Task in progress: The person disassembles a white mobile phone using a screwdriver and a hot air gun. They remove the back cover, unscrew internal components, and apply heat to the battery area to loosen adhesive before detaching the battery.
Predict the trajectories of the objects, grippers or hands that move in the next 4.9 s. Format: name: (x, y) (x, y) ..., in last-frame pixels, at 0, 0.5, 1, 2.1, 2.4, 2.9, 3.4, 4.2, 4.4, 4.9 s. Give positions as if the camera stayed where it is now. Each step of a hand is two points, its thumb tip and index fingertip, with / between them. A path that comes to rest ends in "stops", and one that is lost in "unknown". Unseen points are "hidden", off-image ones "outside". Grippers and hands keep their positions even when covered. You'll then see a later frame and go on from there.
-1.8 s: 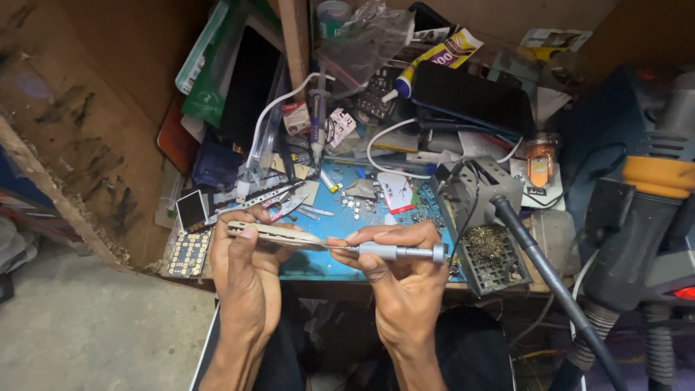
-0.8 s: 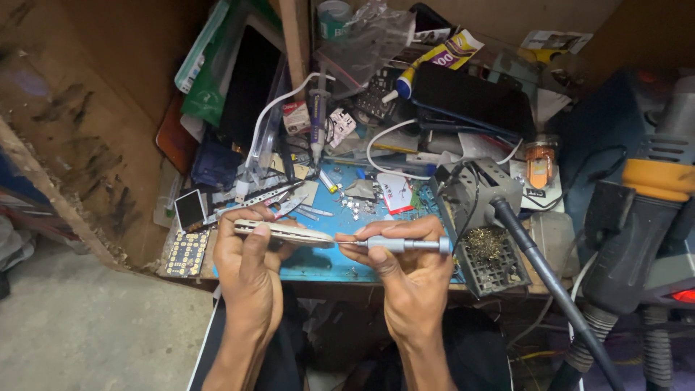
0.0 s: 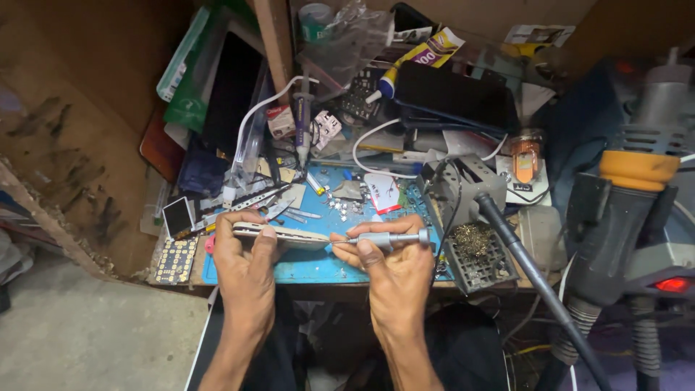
white mobile phone body: (282, 234) (288, 237) (290, 238) (295, 243) (294, 244) (293, 245) (286, 221) (336, 251) (337, 252) (342, 244)
phone front cover with keypad: hidden hidden hidden (294, 254) (294, 255) (294, 257) (285, 241) (329, 251) (331, 252) (343, 241)
silver precision screwdriver: (381, 240) (387, 239) (386, 238) (381, 235) (380, 235) (379, 238) (387, 233) (369, 258) (369, 257) (377, 251)
left hand: (272, 228)/(260, 221) (280, 232)/(267, 225) (283, 232)/(270, 224) (290, 244)/(275, 231) (289, 246)/(273, 229) (285, 248)/(262, 221) (279, 240)/(226, 185) (354, 272)/(332, 198) (345, 278)/(352, 201) (335, 272)/(357, 196)
right hand: (359, 236)/(378, 229) (370, 236)/(384, 227) (362, 238)/(376, 229) (357, 239)/(370, 228) (356, 240)/(370, 228) (355, 242)/(367, 231) (396, 228)/(387, 222) (317, 272)/(330, 229) (324, 268)/(333, 232) (344, 245)/(348, 221)

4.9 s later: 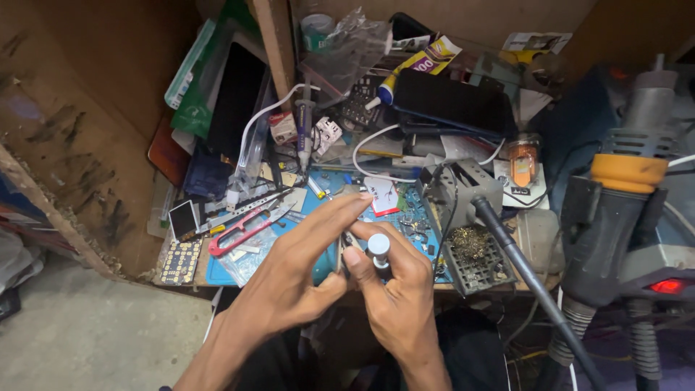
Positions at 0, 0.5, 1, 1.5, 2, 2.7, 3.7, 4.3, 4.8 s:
white mobile phone body: (345, 248) (358, 238) (363, 238) (344, 237) (347, 241) (372, 236) (370, 238) (365, 243) (345, 254)
phone front cover with keypad: (347, 244) (357, 234) (365, 229) (328, 187) (304, 206) (276, 222) (293, 231) (288, 224) (288, 224)
silver precision screwdriver: (380, 255) (406, 242) (412, 237) (413, 234) (418, 230) (445, 237) (442, 237) (437, 237) (415, 233)
left hand: (339, 275)/(361, 200) (359, 259)/(360, 211) (355, 246)/(366, 207) (330, 175)/(342, 176) (291, 177)/(321, 180) (264, 199)/(274, 187) (281, 192)/(277, 183) (217, 208)/(190, 184) (331, 255)/(332, 242)
right hand: (348, 249)/(352, 225) (379, 232)/(374, 210) (380, 230)/(373, 211) (383, 229)/(380, 211) (384, 226)/(383, 212) (401, 226)/(416, 211) (398, 227)/(412, 210) (395, 229)/(407, 211) (386, 231)/(381, 217)

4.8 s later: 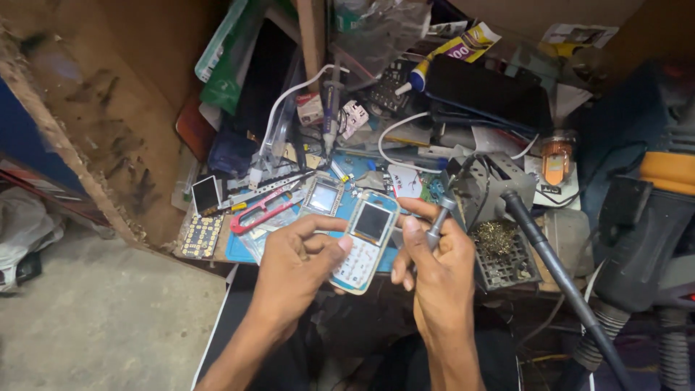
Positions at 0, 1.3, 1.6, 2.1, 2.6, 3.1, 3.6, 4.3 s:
white mobile phone body: (364, 242) (357, 239) (362, 249) (351, 237) (350, 232) (354, 242) (356, 243) (276, 204)
silver precision screwdriver: (438, 226) (404, 236) (398, 237) (395, 243) (397, 249) (429, 234) (421, 236) (455, 235)
left hand: (350, 242)/(351, 230) (351, 249)/(343, 213) (355, 259)/(348, 222) (342, 252)/(333, 212) (339, 246)/(331, 206) (333, 244)/(343, 210) (337, 250)/(335, 222) (256, 208)/(261, 187)
right hand: (408, 222)/(403, 207) (370, 242)/(375, 215) (369, 242)/(376, 209) (370, 263)/(375, 248) (371, 268)/(372, 253) (392, 227)/(398, 203) (382, 239)/(392, 219) (468, 217)/(424, 219)

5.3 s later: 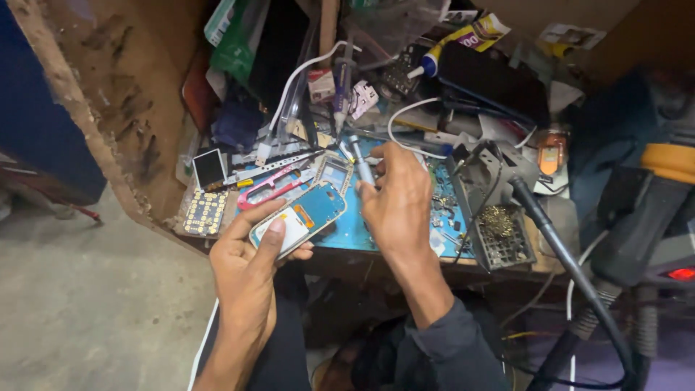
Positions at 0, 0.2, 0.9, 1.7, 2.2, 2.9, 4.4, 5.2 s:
white mobile phone body: (299, 220) (304, 218) (355, 254) (358, 254) (381, 251) (374, 256) (368, 252) (356, 244)
black soldering iron: (556, 242) (556, 242) (556, 242) (556, 242) (556, 242) (556, 242) (570, 286) (466, 294)
left hand: (280, 222)/(285, 204) (286, 219)/(290, 202) (335, 253)/(342, 234) (330, 236)/(347, 230) (345, 223)/(369, 221) (375, 261)/(374, 235) (369, 257)/(359, 231) (343, 240)/(346, 222)
right hand: (360, 184)/(375, 151) (384, 187)/(396, 158) (398, 261)/(396, 233) (394, 262)/(387, 240) (418, 260)/(412, 242) (416, 261)/(415, 241) (572, 314)/(584, 308) (448, 292)/(456, 278)

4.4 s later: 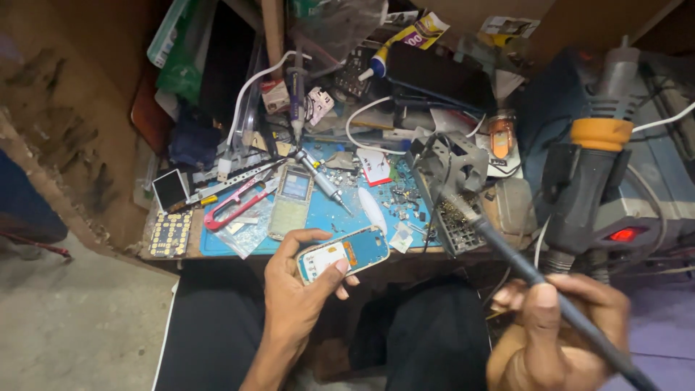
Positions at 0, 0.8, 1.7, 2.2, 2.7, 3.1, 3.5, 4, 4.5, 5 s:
white mobile phone body: (343, 256) (330, 250) (331, 247) stops
black soldering iron: (523, 266) (434, 286) (433, 288) (431, 287) (432, 291) (434, 296) (434, 296) (433, 294) stops
left hand: (345, 262)/(332, 237) (316, 248)/(319, 230) (308, 243)/(319, 224) (307, 242)/(315, 227) (305, 242)/(315, 228) stops
right hand: (536, 292)/(547, 285) (423, 286)/(429, 271) (419, 288)/(425, 273) (419, 289)/(424, 276) (421, 291)/(424, 281) stops

